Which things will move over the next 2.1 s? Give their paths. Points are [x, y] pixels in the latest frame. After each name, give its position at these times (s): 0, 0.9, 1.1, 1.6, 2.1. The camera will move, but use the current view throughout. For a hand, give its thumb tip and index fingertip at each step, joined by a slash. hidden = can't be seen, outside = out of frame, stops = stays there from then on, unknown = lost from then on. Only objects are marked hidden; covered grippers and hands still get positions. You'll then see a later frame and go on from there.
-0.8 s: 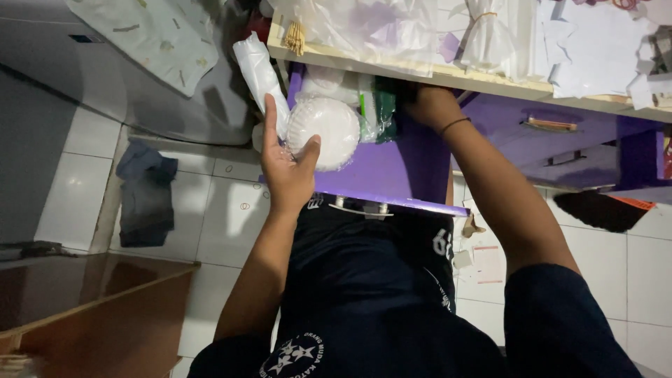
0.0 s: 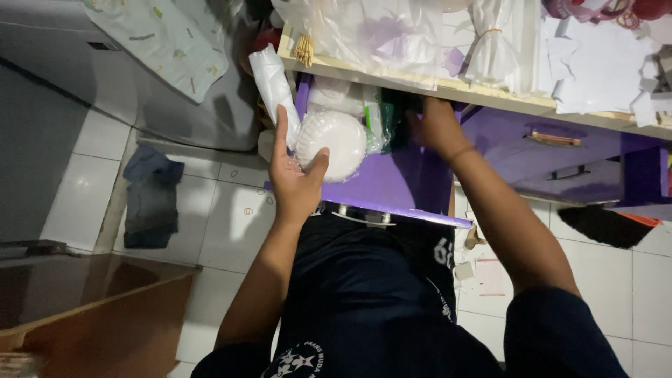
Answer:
round white pack of paper liners: [332, 145] [389, 106] [382, 98] stops
long white plastic-wrapped pack: [275, 92] [303, 95] [304, 97] [324, 106] [393, 124]
left hand: [324, 152]/[277, 109] [344, 150]/[308, 111] [342, 154]/[311, 117] [341, 157]/[325, 121] [374, 162]/[378, 132]
right hand: [413, 113]/[420, 101] [402, 99]/[411, 98] [392, 89]/[403, 81] [394, 100]/[410, 101] [403, 143]/[398, 121]

